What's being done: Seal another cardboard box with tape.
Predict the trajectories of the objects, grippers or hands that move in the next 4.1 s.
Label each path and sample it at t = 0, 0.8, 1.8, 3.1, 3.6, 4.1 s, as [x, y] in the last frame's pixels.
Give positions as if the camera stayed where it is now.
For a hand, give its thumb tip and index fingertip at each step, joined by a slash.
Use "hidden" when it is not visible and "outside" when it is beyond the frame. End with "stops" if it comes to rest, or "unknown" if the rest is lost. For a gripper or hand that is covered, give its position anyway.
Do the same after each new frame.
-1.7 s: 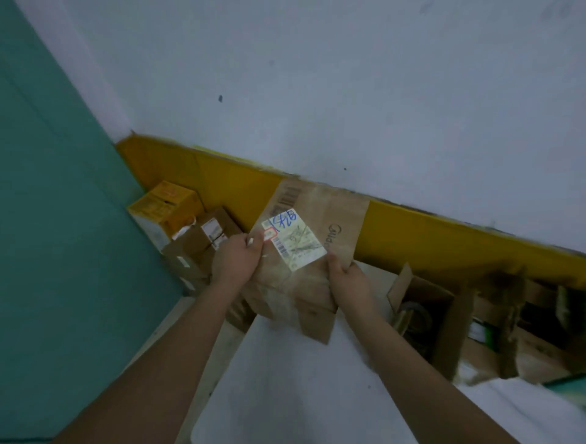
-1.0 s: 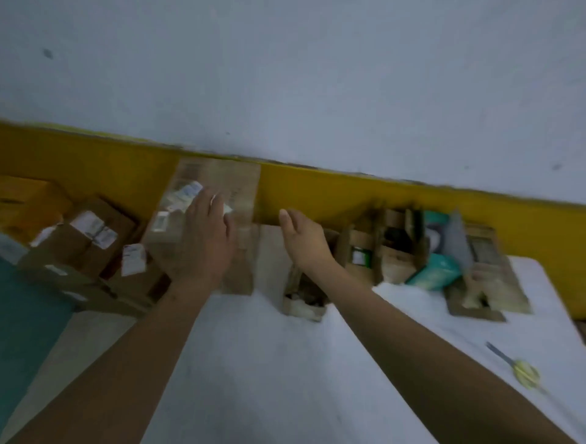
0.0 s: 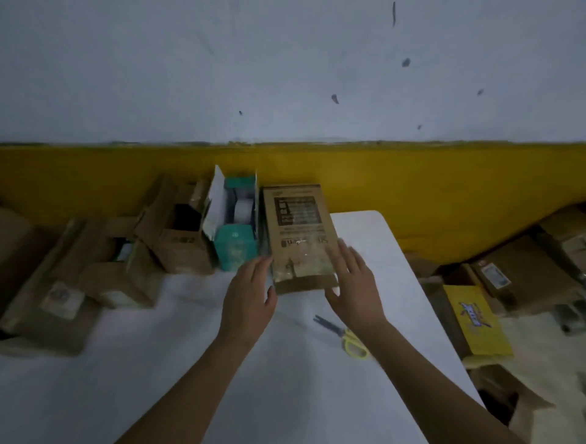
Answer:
SukGarden cardboard box: [299, 236] [332, 287] outside outside outside [199, 402]
left hand: [274, 292]/[269, 260] [302, 279]/[327, 264] outside outside outside [198, 421]/[203, 408]
right hand: [323, 280]/[331, 245] [363, 271]/[351, 251] outside outside outside outside

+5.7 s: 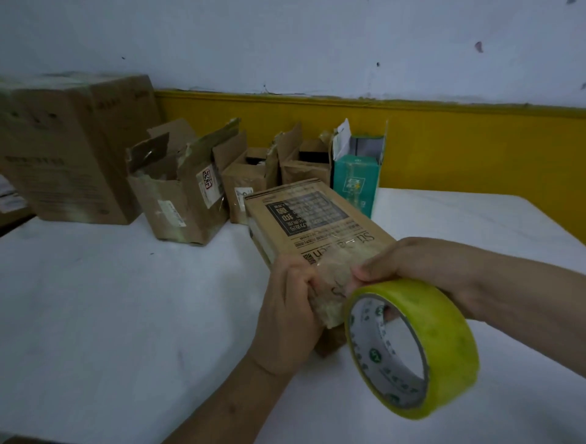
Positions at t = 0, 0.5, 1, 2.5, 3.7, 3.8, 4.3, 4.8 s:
SukGarden cardboard box: [316, 243] [315, 244] [315, 246] [339, 247] [328, 250] [325, 250] [319, 246] [326, 245]
yellowish packing tape roll: [410, 348] [398, 349] [412, 356] [352, 322] [351, 328] stops
yellow-handled scissors: [515, 303] [515, 303] [515, 303] [515, 303] [500, 295] [498, 295] [496, 300] [433, 300]
right hand: [350, 278]/[345, 272] [341, 276]/[339, 287] [357, 300]/[365, 298] [361, 261]/[361, 298] [521, 289]/[519, 290] [519, 293]/[520, 292] [501, 307]/[521, 310] [444, 323]/[446, 318]

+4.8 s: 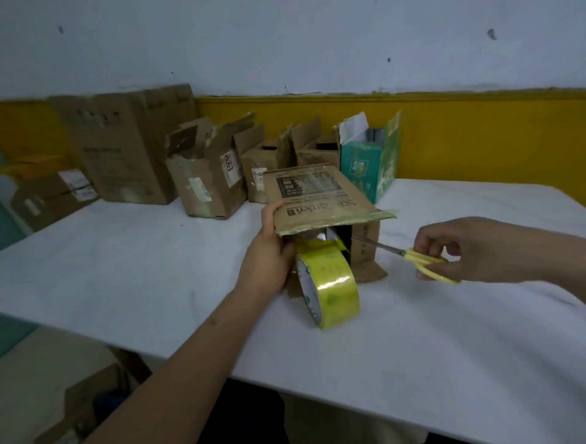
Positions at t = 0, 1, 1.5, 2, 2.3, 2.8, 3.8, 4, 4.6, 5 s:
yellowish packing tape roll: [327, 287] [337, 289] [338, 289] [335, 296] [333, 298] [337, 299] [290, 334] [212, 336] [142, 369] [158, 388]
yellow-handled scissors: [409, 255] [365, 247] [355, 245] [368, 253] [369, 255] [333, 246] [263, 248] [221, 227] [201, 261] [201, 261]
left hand: [294, 237]/[284, 201] [334, 249]/[322, 242] [334, 243]/[323, 243] [334, 252]/[328, 248] [333, 254]/[327, 252] [333, 249]/[325, 248] [288, 274]/[285, 276] [203, 284]/[205, 286] [116, 324]/[128, 325] [131, 339]/[141, 323]
right hand: [415, 273]/[418, 269] [363, 258]/[369, 266] [354, 254]/[359, 261] [364, 266]/[364, 273] [362, 265]/[378, 278] [318, 260]/[370, 251] [240, 273]/[293, 277] [214, 245]/[243, 233] [101, 322]/[123, 314] [132, 322]/[142, 326]

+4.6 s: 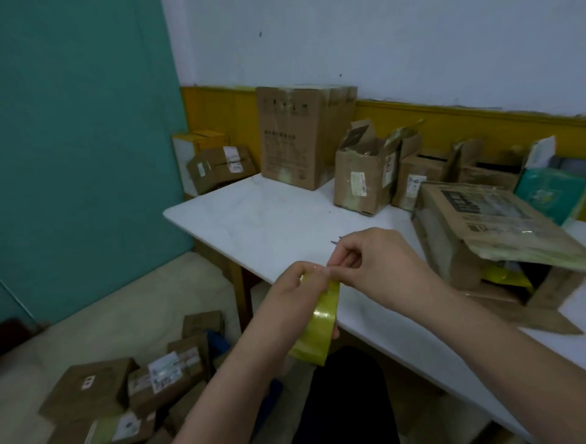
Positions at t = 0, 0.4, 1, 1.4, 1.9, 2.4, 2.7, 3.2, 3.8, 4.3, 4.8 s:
SukGarden cardboard box: [494, 252] [494, 252] [494, 252] [493, 246] [499, 251] [511, 239] [507, 240] [502, 241] [506, 251] outside [562, 223]
yellowish packing tape roll: [317, 322] [318, 347] [336, 364] hidden hidden hidden hidden hidden hidden hidden hidden
left hand: [329, 277]/[333, 282] [330, 294]/[327, 284] [348, 302]/[296, 263] [483, 264]/[463, 205] [516, 207]/[511, 212] [521, 205]/[517, 191] [508, 194]/[502, 124] [496, 199]/[516, 161] [499, 197]/[509, 217] outside/[580, 63] outside
right hand: [316, 272]/[329, 272] [333, 281]/[338, 287] [372, 285]/[378, 274] [533, 252]/[527, 241] [510, 197]/[503, 204] [515, 165]/[512, 177] [511, 160]/[518, 179] [509, 161]/[510, 178] [530, 189]/[512, 195] outside outside

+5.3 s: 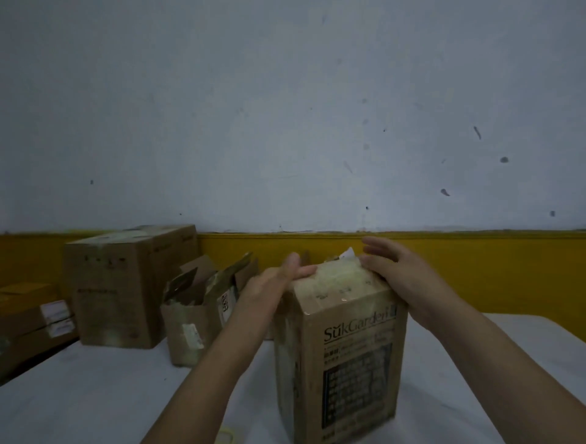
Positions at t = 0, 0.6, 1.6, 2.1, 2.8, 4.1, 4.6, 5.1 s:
yellowish packing tape roll: hidden hidden outside outside [294, 192] [323, 234] [317, 233] [326, 243]
left hand: [297, 254]/[320, 265] [299, 270]/[317, 266] outside outside [277, 189]/[283, 163] [313, 216]/[318, 228] [307, 215]/[311, 224] [315, 233]/[320, 215]
right hand: [359, 250]/[356, 237] [362, 264]/[342, 260] outside outside [332, 172]/[338, 178] [376, 243]/[378, 245] [376, 249]/[378, 252] [396, 257]/[400, 261]

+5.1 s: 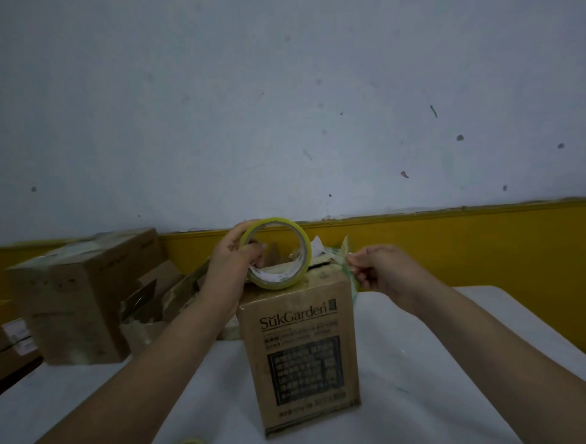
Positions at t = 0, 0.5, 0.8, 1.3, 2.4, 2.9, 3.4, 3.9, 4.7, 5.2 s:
SukGarden cardboard box: [300, 346] [300, 346] [300, 346] [300, 346] [304, 334] [301, 334] [302, 333] [282, 340] [270, 349] [270, 349]
yellowish packing tape roll: [275, 254] [265, 240] [276, 244] [275, 249] [283, 246] [222, 276] [238, 348] [254, 376] [254, 365] [256, 368]
yellow-handled scissors: outside outside outside outside outside outside outside outside outside [237, 251]
left hand: [263, 244]/[267, 226] [249, 232]/[264, 245] [259, 236]/[268, 238] [261, 244]/[258, 250] [275, 248]/[270, 262] [230, 263]/[213, 262] [233, 322]/[221, 332] [260, 342]/[245, 347] [106, 442]/[121, 422] [241, 334]/[239, 333]
right hand: [347, 260]/[349, 266] [344, 244]/[343, 250] [351, 253]/[353, 254] [360, 252]/[360, 259] [306, 238]/[307, 254] [309, 238]/[306, 233] [313, 240]/[308, 228] [233, 304]/[237, 253] outside [230, 263]/[249, 265]

